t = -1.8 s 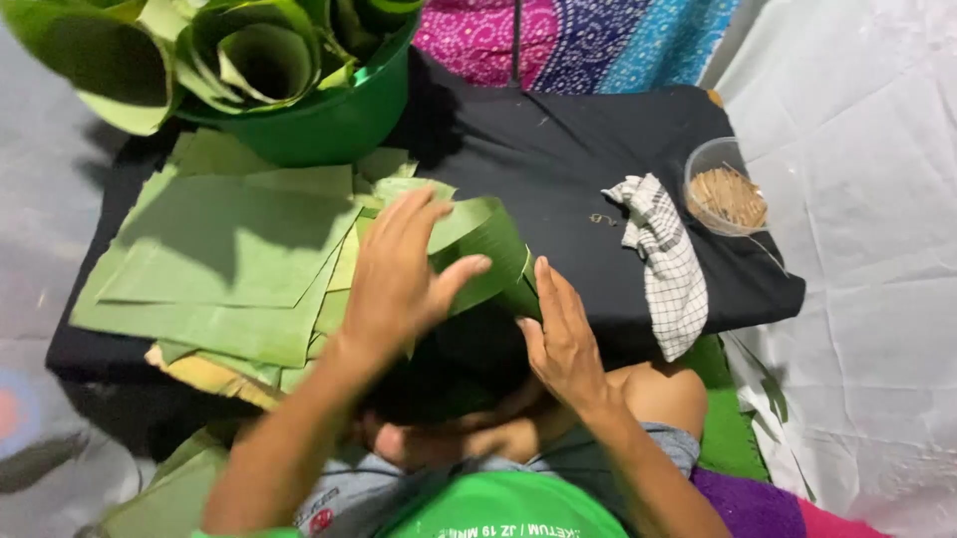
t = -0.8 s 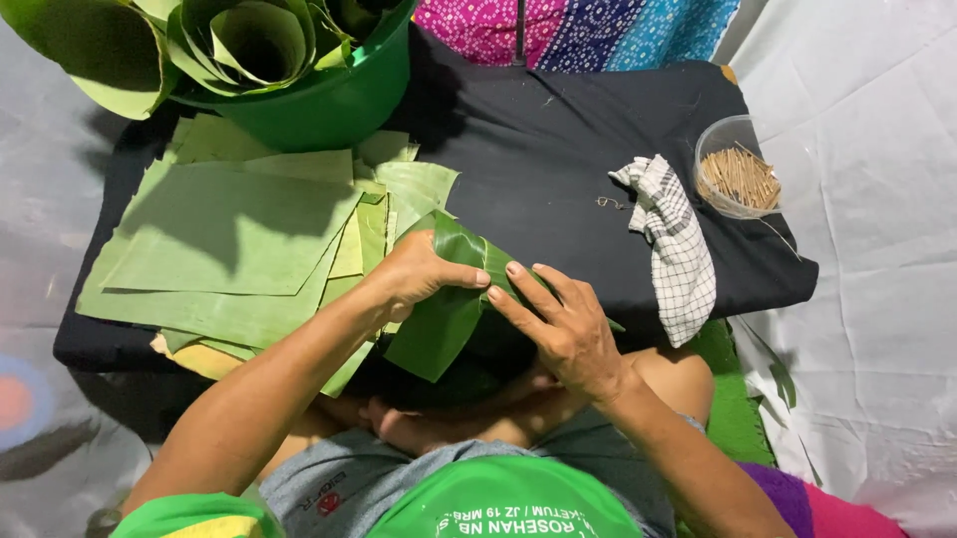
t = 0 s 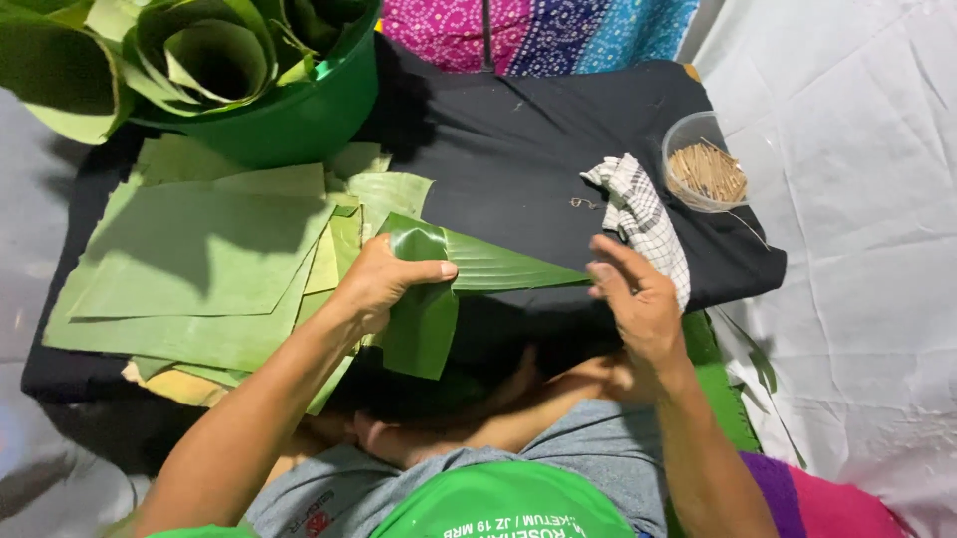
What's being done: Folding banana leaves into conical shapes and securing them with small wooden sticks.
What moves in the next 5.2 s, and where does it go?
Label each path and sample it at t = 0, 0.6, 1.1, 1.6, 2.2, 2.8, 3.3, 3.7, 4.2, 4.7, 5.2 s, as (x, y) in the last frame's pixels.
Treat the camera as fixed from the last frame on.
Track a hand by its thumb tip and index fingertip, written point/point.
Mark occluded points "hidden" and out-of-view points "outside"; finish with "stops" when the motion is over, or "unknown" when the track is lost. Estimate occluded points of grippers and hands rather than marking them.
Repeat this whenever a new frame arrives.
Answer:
banana leaf cone: (467, 265) (529, 254) (547, 248) (530, 252) (494, 252) (454, 270) (462, 263) (471, 272) (463, 273) (462, 280) (474, 276)
small wooden stick: hidden hidden hidden (699, 152) (513, 274) (495, 289) (489, 286) (526, 283) (489, 290) (492, 291) (506, 292)
left hand: (451, 275)/(438, 252) (517, 267)/(497, 251) (539, 261)/(522, 248) (524, 264)/(506, 251) (491, 275)/(475, 257) (476, 306)/(464, 288) (479, 294)/(458, 270) (469, 293)/(453, 276) (470, 301)/(458, 287) (486, 301)/(470, 299) (475, 307)/(463, 286)
right hand: (598, 265)/(596, 238) (725, 188)/(724, 177) (690, 183)/(699, 180) (710, 167)/(705, 159) (545, 291)/(524, 276) (517, 306)/(500, 291) (503, 309)/(496, 295) (519, 294)/(539, 254) (511, 293)/(505, 288) (511, 298)/(507, 296) (519, 300)/(517, 296)

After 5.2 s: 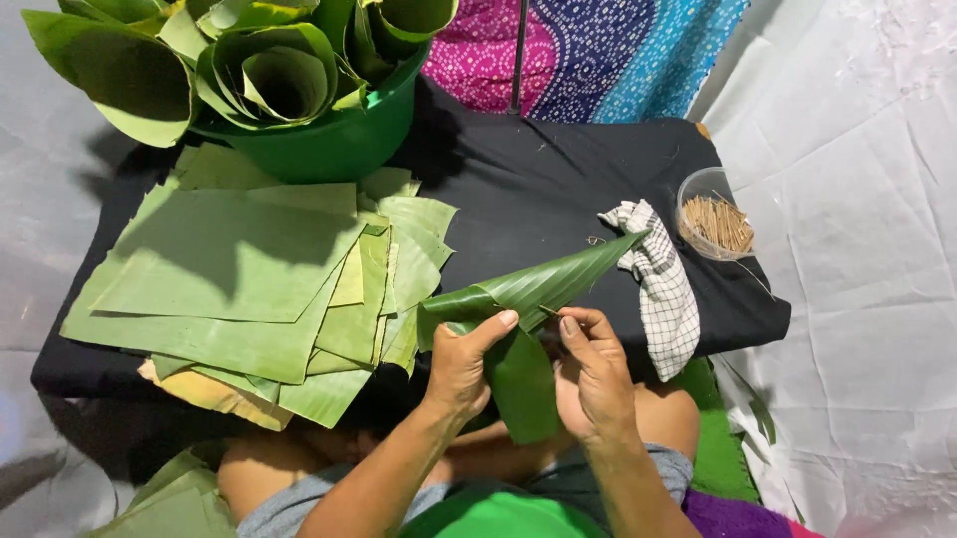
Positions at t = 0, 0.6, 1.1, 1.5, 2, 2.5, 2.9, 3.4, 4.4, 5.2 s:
banana leaf cone: (516, 294) (518, 297) (517, 296) (515, 302) (501, 293) (540, 294) (501, 313) (514, 305) (527, 324) (515, 319)
small wooden stick: (549, 311) (543, 316) (536, 317) (521, 311) (531, 304) (515, 300) (503, 297) (487, 293) hidden hidden
left hand: (514, 324)/(501, 304) (514, 318)/(511, 318) (511, 316)/(499, 306) (517, 324)/(503, 313) (491, 306)/(488, 280) (440, 256)/(408, 201) (484, 328)/(483, 275) (533, 359)/(477, 276) (536, 380)/(500, 301) (526, 360)/(478, 277)
right hand: (560, 320)/(558, 315) (555, 334)/(553, 323) (542, 331)/(541, 322) (533, 333)/(536, 320) (553, 333)/(554, 274) (552, 349)/(556, 299) (558, 363)/(561, 320) (532, 373)/(555, 319) (530, 325)/(554, 321) (539, 307)/(564, 279)

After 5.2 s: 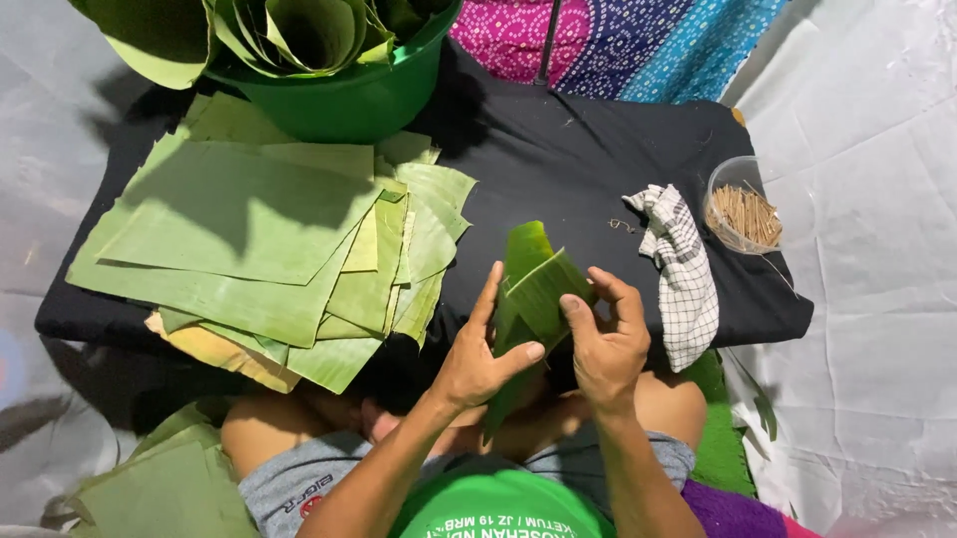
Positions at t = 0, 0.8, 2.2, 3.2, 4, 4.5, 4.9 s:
banana leaf cone: (535, 306) (536, 308) (543, 313) (511, 301) (516, 306) (529, 328) (534, 332)
left hand: (546, 349)/(499, 261) (539, 349)/(508, 277) (536, 347)/(520, 286) (505, 300)/(480, 259) (494, 288)/(475, 252) (489, 314)/(475, 224) (482, 332)/(505, 236)
right hand: (561, 296)/(590, 269) (521, 309)/(558, 285) (537, 305)/(574, 268) (516, 322)/(545, 272) (529, 324)/(549, 274) (559, 341)/(544, 298) (572, 327)/(540, 298)

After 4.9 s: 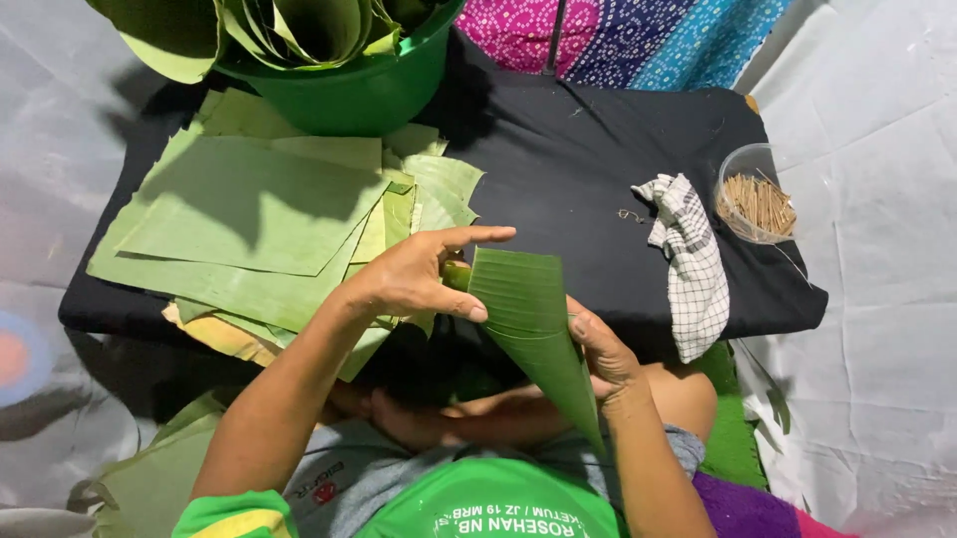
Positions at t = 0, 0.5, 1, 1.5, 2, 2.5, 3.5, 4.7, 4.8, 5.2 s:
banana leaf cone: (535, 326) (513, 267) (566, 265) (594, 265) (585, 273) (559, 272) (537, 281) (530, 279) stops
small wooden stick: hidden (566, 260) (609, 248) (638, 248) (628, 259) (595, 252) (563, 268) (551, 252) stops
small wooden stick: hidden hidden hidden hidden hidden (545, 296) (521, 297) (525, 309) stops
left hand: (481, 325)/(506, 230) (484, 272)/(451, 200) (532, 278)/(487, 215) (565, 270)/(512, 210) (558, 280)/(506, 223) (534, 304)/(478, 245) (504, 295)/(465, 250) (508, 304)/(478, 257) (509, 306)/(481, 259) (503, 306)/(476, 251)
right hand: (575, 321)/(545, 293) (675, 280)/(658, 263) (769, 213)/(766, 204) (732, 214)/(742, 213) (731, 219)/(732, 209) (552, 308)/(546, 300) (530, 308)/(524, 301) (527, 316)/(530, 306) (528, 317)/(530, 306) (538, 313)/(547, 295)

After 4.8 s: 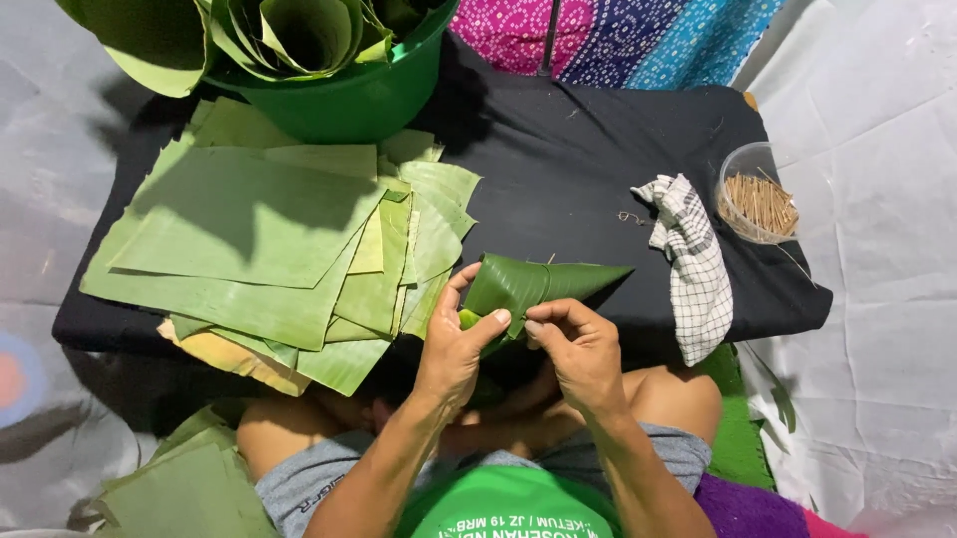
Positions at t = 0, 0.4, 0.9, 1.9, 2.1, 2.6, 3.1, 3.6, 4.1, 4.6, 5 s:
banana leaf cone: (529, 287) (529, 284) (480, 315) (499, 284) (500, 280) (544, 300) (516, 338) (458, 376) (446, 367) (446, 340) (529, 289)
left hand: (509, 315)/(479, 267) (503, 316)/(474, 260) (458, 288)/(434, 200) (505, 310)/(496, 276) (504, 313)/(501, 276) (506, 360)/(507, 287) (488, 369)/(499, 298) (476, 363)/(498, 311) (458, 357)/(488, 301) (450, 348)/(487, 292) (502, 369)/(496, 303)
right hand: (528, 325)/(530, 314) (538, 322)/(547, 303) (545, 369)/(550, 290) (521, 359)/(529, 303) (526, 354)/(532, 307) (538, 359)/(548, 328) (539, 369)/(554, 322) (527, 376)/(525, 354) (520, 377)/(511, 350) (507, 381)/(510, 347) (539, 366)/(540, 326)

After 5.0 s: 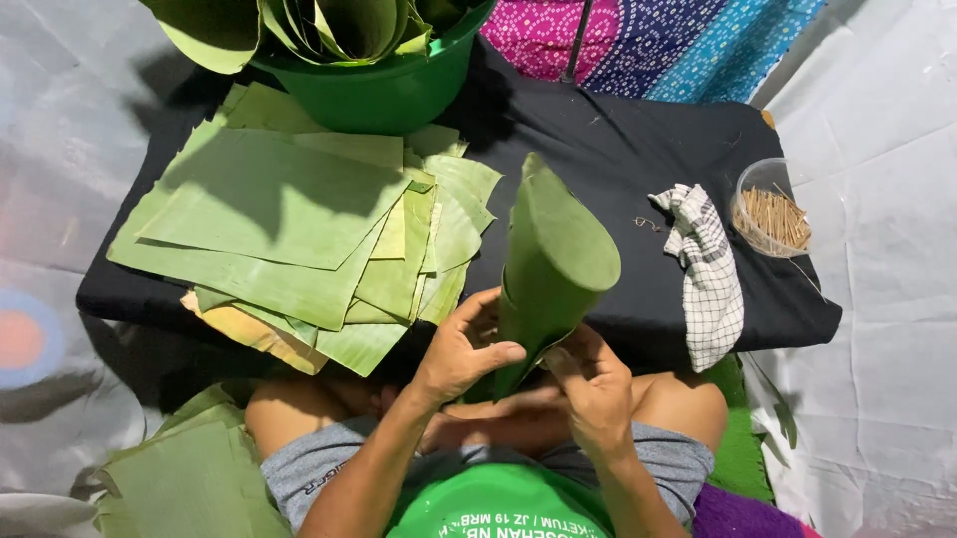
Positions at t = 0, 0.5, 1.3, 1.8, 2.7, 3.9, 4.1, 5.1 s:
banana leaf cone: (547, 284) (531, 292) (572, 289) (542, 285) (527, 281) outside outside outside
left hand: (517, 360)/(513, 296) (522, 338)/(506, 292) (536, 356)/(515, 283) (507, 346)/(496, 277) (489, 359)/(464, 259) outside outside (305, 140)/(302, 134)
right hand: (553, 360)/(556, 321) (553, 337)/(547, 312) (552, 352)/(571, 311) (560, 343)/(558, 301) (538, 347)/(537, 294) outside outside (502, 51)/(523, 59)

